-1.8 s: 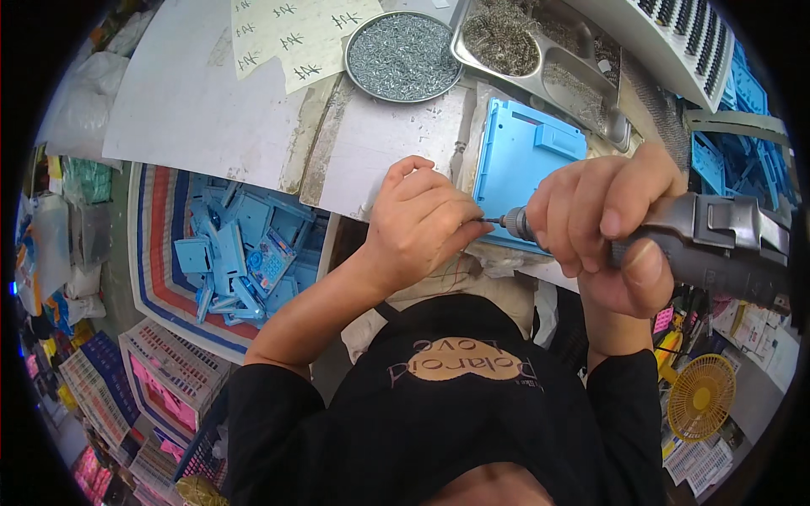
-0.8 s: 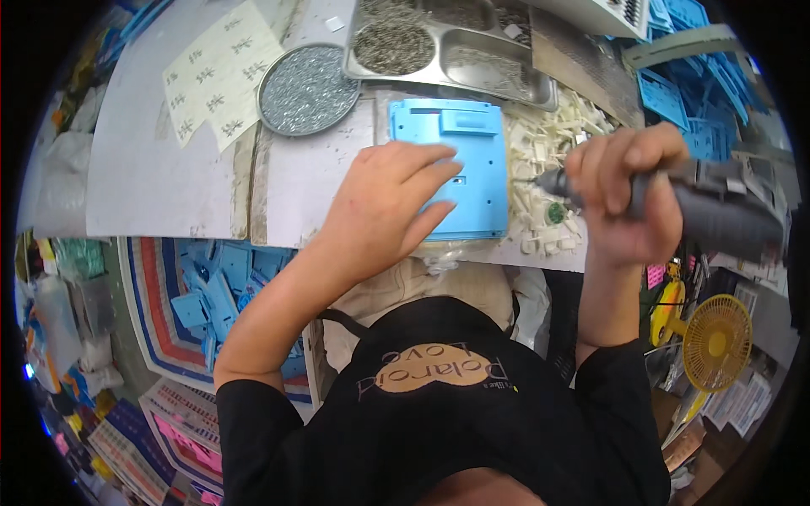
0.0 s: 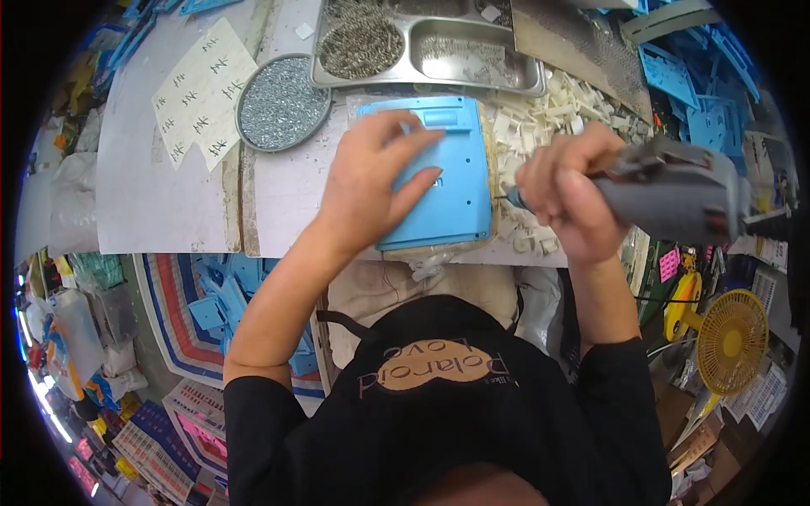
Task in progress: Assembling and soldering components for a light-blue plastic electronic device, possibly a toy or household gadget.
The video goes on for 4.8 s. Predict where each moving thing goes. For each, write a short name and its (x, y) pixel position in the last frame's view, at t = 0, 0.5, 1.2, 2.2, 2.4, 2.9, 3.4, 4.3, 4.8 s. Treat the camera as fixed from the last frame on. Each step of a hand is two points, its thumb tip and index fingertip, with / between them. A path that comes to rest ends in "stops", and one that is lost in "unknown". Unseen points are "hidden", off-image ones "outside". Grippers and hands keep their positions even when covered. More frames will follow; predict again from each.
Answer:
grey electric screwdriver: (639, 199) (701, 142) outside stops
closed light-blue plastic device: (428, 171) (173, 324) hidden hidden hidden hidden hidden hidden hidden
open light-blue casing with circuit board: hidden (139, 28) outside (452, 175) (444, 179) (421, 173) (423, 173) (419, 172) (419, 162)
left hand: (435, 182)/(436, 140) (179, 338)/(185, 343) (169, 14)/(159, 29) (412, 320)/(417, 269) (424, 261)/(448, 231) (416, 253)/(432, 233) (425, 253)/(432, 233) (369, 270)/(361, 269) (383, 263)/(384, 249)
right hand: (564, 175)/(568, 179) (671, 107)/(650, 97) (614, 163)/(661, 79) (516, 115)/(479, 144) (486, 118)/(468, 151) (538, 251)/(541, 240) (494, 95)/(491, 83) (408, 263)/(398, 231) (416, 261)/(416, 236)

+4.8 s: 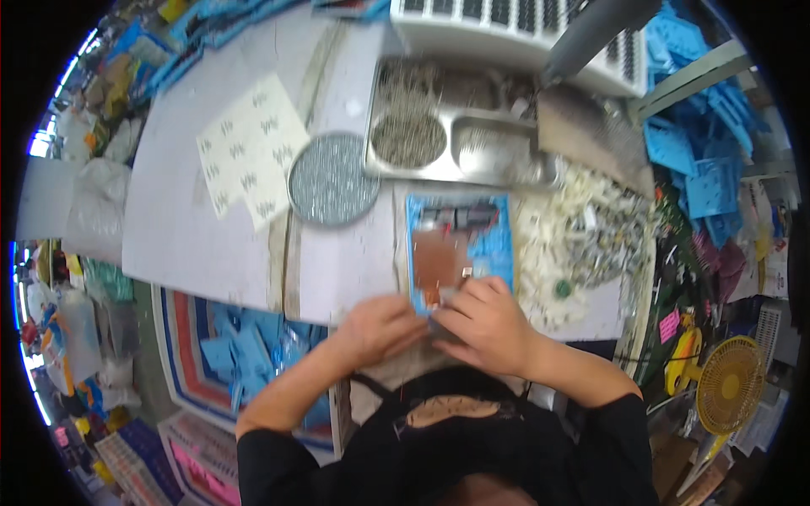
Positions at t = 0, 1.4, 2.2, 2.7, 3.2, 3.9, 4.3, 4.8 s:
white plastic lever piece: hidden hidden hidden (596, 243) (514, 319) (568, 328) (542, 270) (499, 272)
small metal spring: hidden hidden hidden hidden (490, 320) (506, 290) (513, 274) hidden
left hand: (418, 333)/(421, 322) (417, 330)/(422, 317) (433, 295)/(439, 280) (475, 147)/(480, 139) (477, 316)/(492, 314) (494, 264)/(488, 252) (487, 254)/(485, 244) (458, 254)/(458, 247)
right hand: (449, 334)/(452, 313) (494, 297)/(494, 288) (546, 226)/(539, 214) (584, 254)/(591, 245) (536, 328)/(520, 313) (575, 345)/(561, 303) (549, 282)/(546, 258) (522, 283)/(510, 266)

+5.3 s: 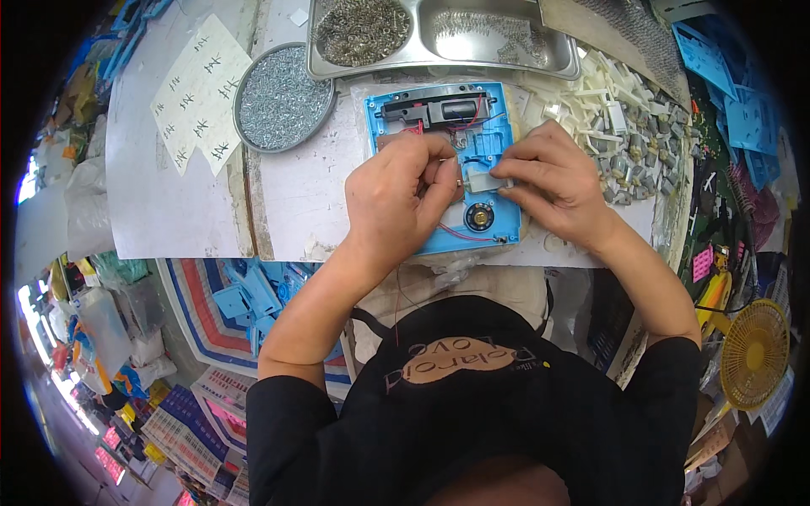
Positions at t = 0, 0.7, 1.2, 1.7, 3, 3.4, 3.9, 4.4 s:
small silver motor: hidden hidden (607, 167) (612, 225) (630, 219) (635, 221) (595, 204) (594, 203)
left hand: (452, 164)/(448, 153) (441, 201)/(428, 191) (536, 211)/(521, 185) (613, 244)/(580, 229) (620, 47)/(614, 42) (634, 59)/(622, 45) (681, 93)/(680, 79) (502, 243)/(510, 223)
right hand: (512, 193)/(503, 172) (629, 171)/(635, 148) (605, 180)/(619, 143) (621, 240)/(620, 215) (632, 238)/(634, 202) (637, 242)/(638, 202) (600, 217)/(597, 183) (590, 226)/(587, 185)

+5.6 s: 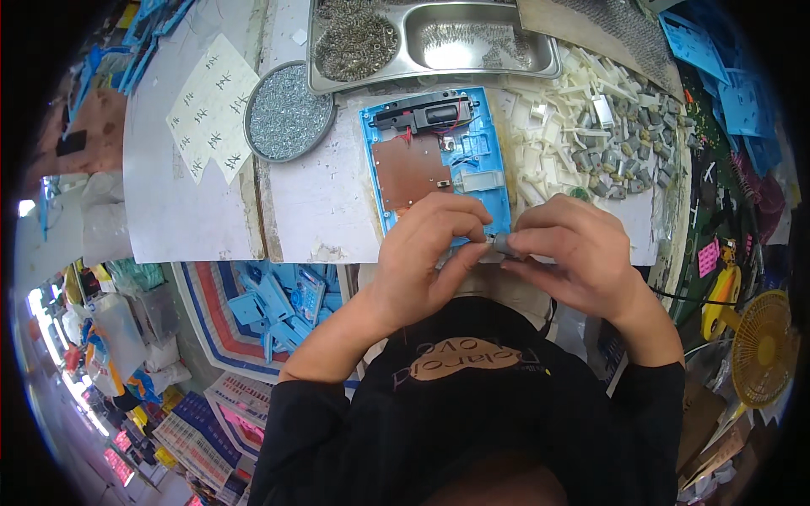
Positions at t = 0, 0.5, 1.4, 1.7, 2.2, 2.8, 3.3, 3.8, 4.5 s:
small silver motor: (502, 243) (507, 232) (527, 155) (477, 144) (478, 140) (474, 147) stops
small round black speaker: hidden hidden hidden hidden hidden hidden (293, 208) (295, 210) (296, 226)
left hand: (478, 248)/(480, 233) (476, 245)/(472, 233) (454, 182)/(460, 172) (446, 203)/(459, 185) (450, 201)/(462, 185) (353, 258)/(344, 246) (301, 243)/(291, 242) (314, 210)/(292, 195) (323, 229)/(290, 213)
right hand: (514, 264)/(518, 240) (519, 248)/(518, 231) (530, 172)/(533, 142) (490, 155)/(492, 132) (495, 154)/(495, 131) (588, 174)/(586, 160) (584, 169)/(582, 152) (594, 166)/(590, 155) (554, 180)/(548, 167)

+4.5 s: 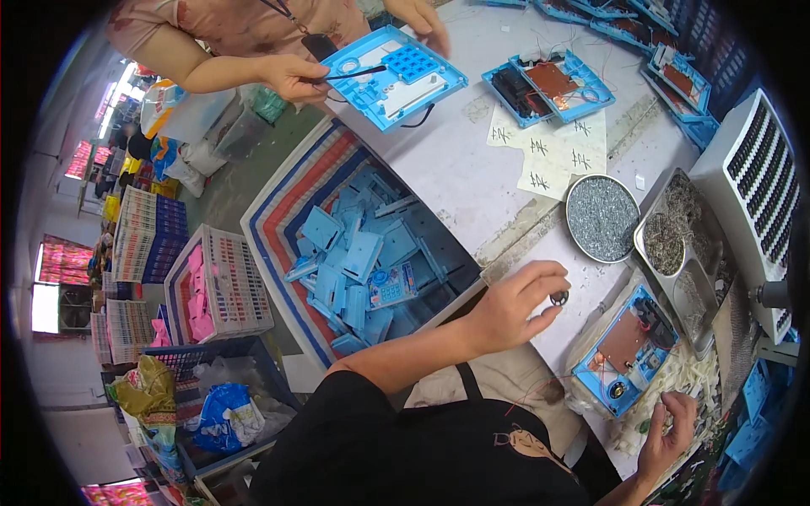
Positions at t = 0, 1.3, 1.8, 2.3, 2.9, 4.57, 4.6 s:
small round black speaker: (558, 296) (780, 300) (786, 295) hidden hidden hidden hidden
left hand: (554, 310)/(565, 285) (567, 353)/(589, 333) (583, 356)/(603, 341) (638, 352)/(656, 337) (620, 320)/(626, 314) (644, 353)/(650, 351) (644, 353)/(650, 352)
right hand: (660, 408)/(664, 400) (774, 288)/(780, 281) (778, 286)/(793, 264) (662, 376)/(670, 364) (653, 362)/(659, 355) outside/(689, 503) outside/(690, 503)

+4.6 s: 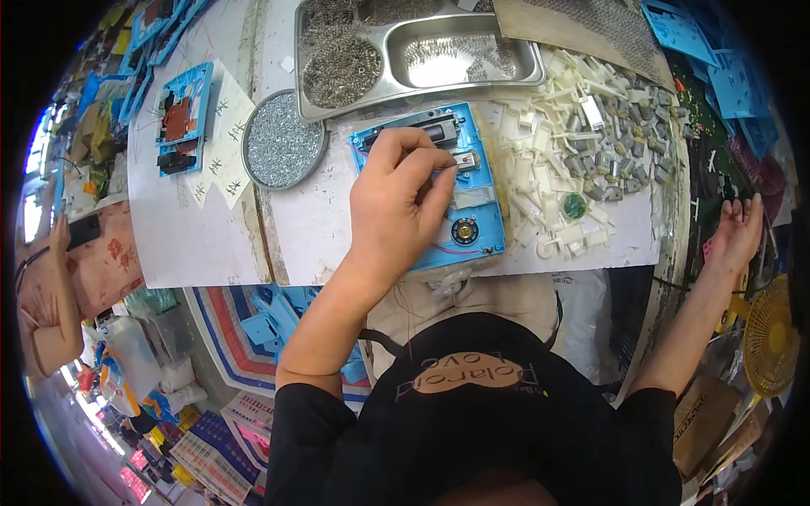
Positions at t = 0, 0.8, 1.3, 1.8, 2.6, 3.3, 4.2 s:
black soldering iron: hidden (717, 256) (585, 210) (576, 210) (574, 216) (575, 215) (576, 225)
right hand: (752, 201)/(747, 198) (718, 259)/(724, 241) (548, 211)/(571, 185) (536, 214)/(560, 187) (536, 214)/(557, 191) (537, 213)/(558, 190) (538, 225)/(561, 201)

